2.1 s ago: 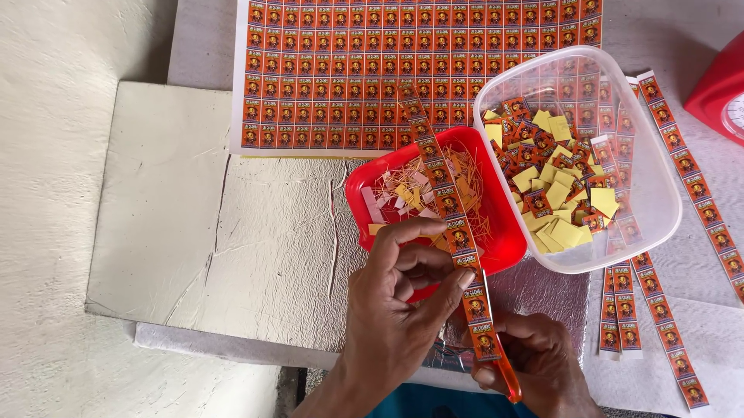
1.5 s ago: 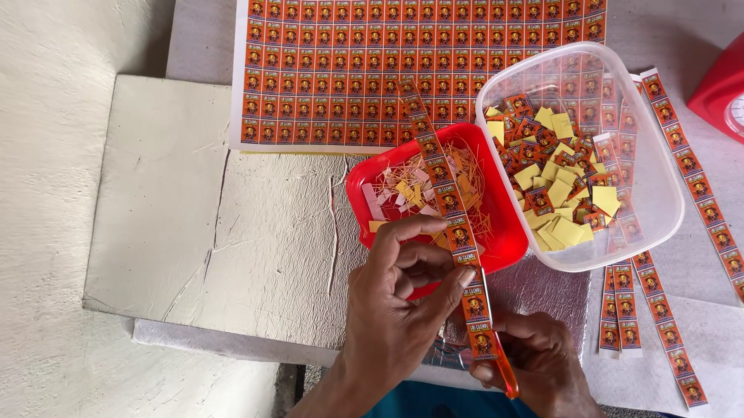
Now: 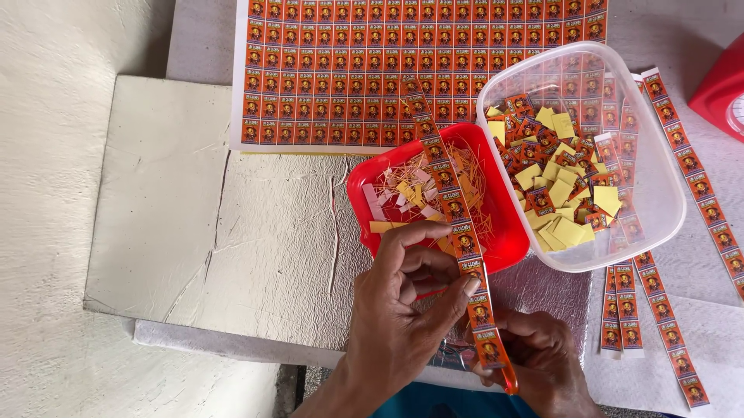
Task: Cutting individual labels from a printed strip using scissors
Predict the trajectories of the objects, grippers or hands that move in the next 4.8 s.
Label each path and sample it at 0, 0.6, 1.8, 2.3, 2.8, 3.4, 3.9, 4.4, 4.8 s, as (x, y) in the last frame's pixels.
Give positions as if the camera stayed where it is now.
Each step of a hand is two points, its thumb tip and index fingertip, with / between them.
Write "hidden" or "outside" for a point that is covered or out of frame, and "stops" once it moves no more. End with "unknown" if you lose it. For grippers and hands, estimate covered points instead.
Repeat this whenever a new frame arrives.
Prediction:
orange printed label strip: (456, 221) (458, 225) (457, 229) (462, 233) (461, 235) (460, 235) (461, 234) (468, 248) (466, 249)
left hand: (476, 285)/(449, 233) (467, 263)/(441, 218) (467, 271)/(446, 229) (470, 275)/(449, 230) (471, 279)/(451, 234) (470, 281)/(448, 233) (468, 260)/(442, 214) (472, 272)/(453, 227) (472, 273)/(451, 229)

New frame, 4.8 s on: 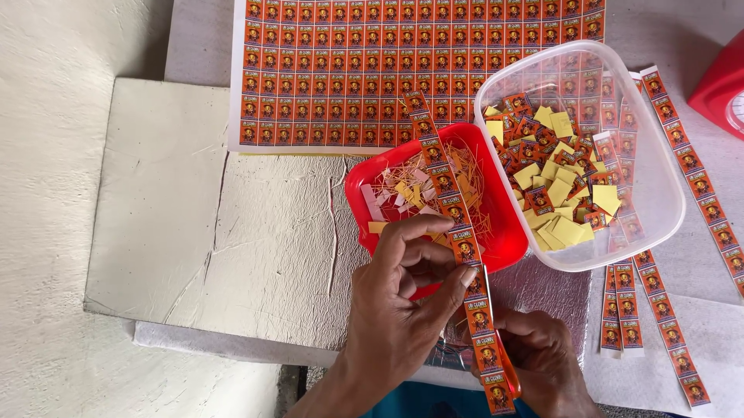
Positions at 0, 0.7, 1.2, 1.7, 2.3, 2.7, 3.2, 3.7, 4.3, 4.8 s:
orange printed label strip: (464, 248) (461, 247) (461, 245) (468, 252) (465, 254) (466, 263) (471, 256) (475, 265) stops

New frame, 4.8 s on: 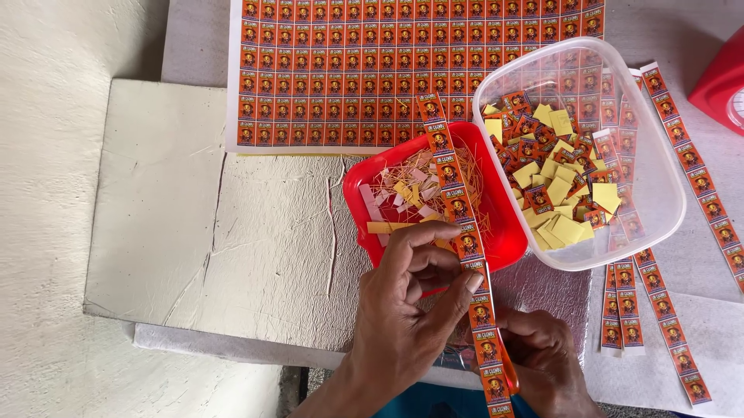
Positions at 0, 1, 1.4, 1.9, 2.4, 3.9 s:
orange printed label strip: (473, 265) (479, 268) (475, 269) (473, 268) (475, 268) (479, 279)
right hand: (465, 361)/(459, 334) (468, 363)/(465, 330) (473, 365)/(472, 325) (469, 362)/(462, 330) stops

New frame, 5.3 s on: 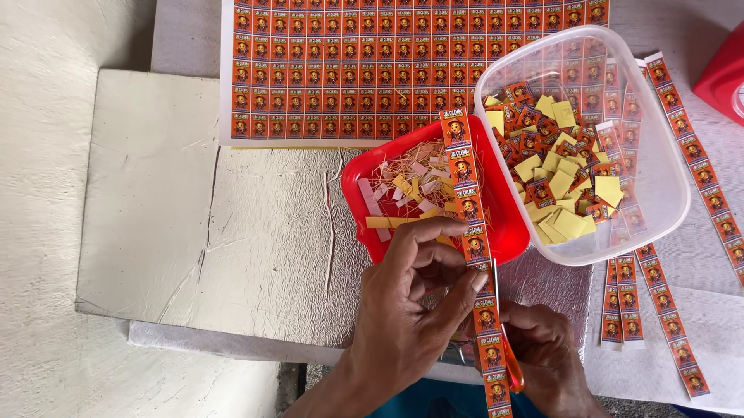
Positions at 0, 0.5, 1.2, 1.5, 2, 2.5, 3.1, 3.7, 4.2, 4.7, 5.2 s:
orange printed label strip: (481, 275) (482, 276) (479, 278) (477, 277) (490, 289) (489, 290) stops
left hand: (481, 278)/(463, 232) (482, 277)/(463, 232) (474, 266)/(452, 218) (471, 251)/(448, 208) (486, 274)/(467, 226) (487, 275)/(464, 224) (482, 274)/(461, 223) (483, 273)/(462, 224) (482, 273)/(460, 224) (476, 259)/(455, 214) (481, 267)/(462, 221)

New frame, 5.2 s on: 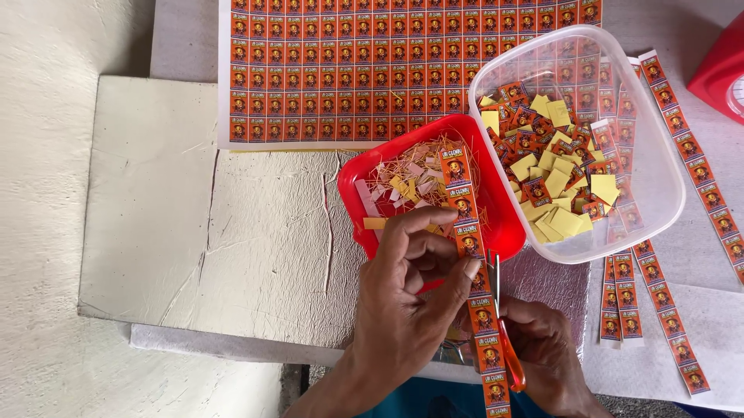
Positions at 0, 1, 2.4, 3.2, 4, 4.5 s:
orange printed label strip: (479, 294) (482, 298) (434, 281) (275, 240) (275, 232) (275, 232)
orange-handled scissors: (501, 322) (498, 319) (492, 308) (500, 316) (525, 340) (502, 340)
thin paper sliver: hidden hidden (469, 277) (469, 277) (420, 230) (385, 196)
left hand: (474, 266)/(455, 221) (478, 270)/(459, 226) (414, 242)/(395, 205) (287, 179)/(287, 167) (487, 282)/(497, 272) (421, 194)/(421, 163)
right hand: (467, 353)/(459, 323) (462, 353)/(457, 323) (472, 341)/(466, 320) (476, 354)/(473, 329) (508, 404)/(493, 346) (527, 404)/(462, 371)

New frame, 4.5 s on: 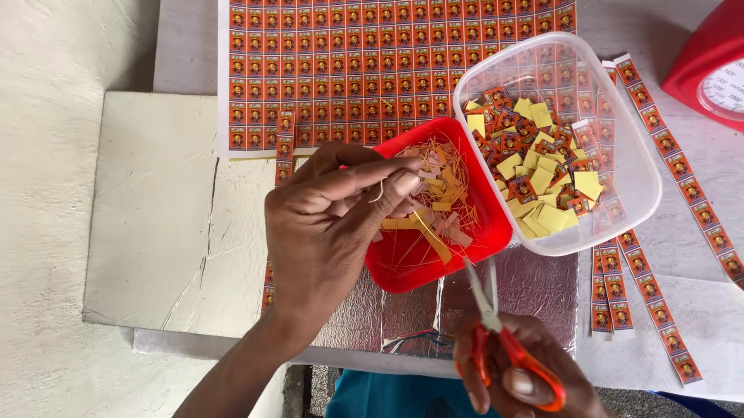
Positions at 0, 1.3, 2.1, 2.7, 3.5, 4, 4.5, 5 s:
orange printed label strip: (279, 221) (279, 221) (277, 242) (210, 217) (435, 216) (423, 229) (436, 247) (431, 249)
orange-handled scissors: (493, 326) (498, 309) (517, 306) (526, 303) (584, 304) (568, 291) (566, 286) (561, 284)
left hand: (410, 186)/(410, 157) (395, 236)/(463, 187) (295, 168)/(277, 144) (227, 134)/(229, 130) (548, 197)/(595, 179) (542, 204)/(586, 192) (550, 223)/(601, 210) (546, 221)/(594, 209)
right hand: (515, 383)/(457, 359) (503, 349)/(478, 346) (525, 342)/(490, 337) (523, 342)/(493, 328) (548, 332)/(547, 308) (548, 327)/(530, 299) stops

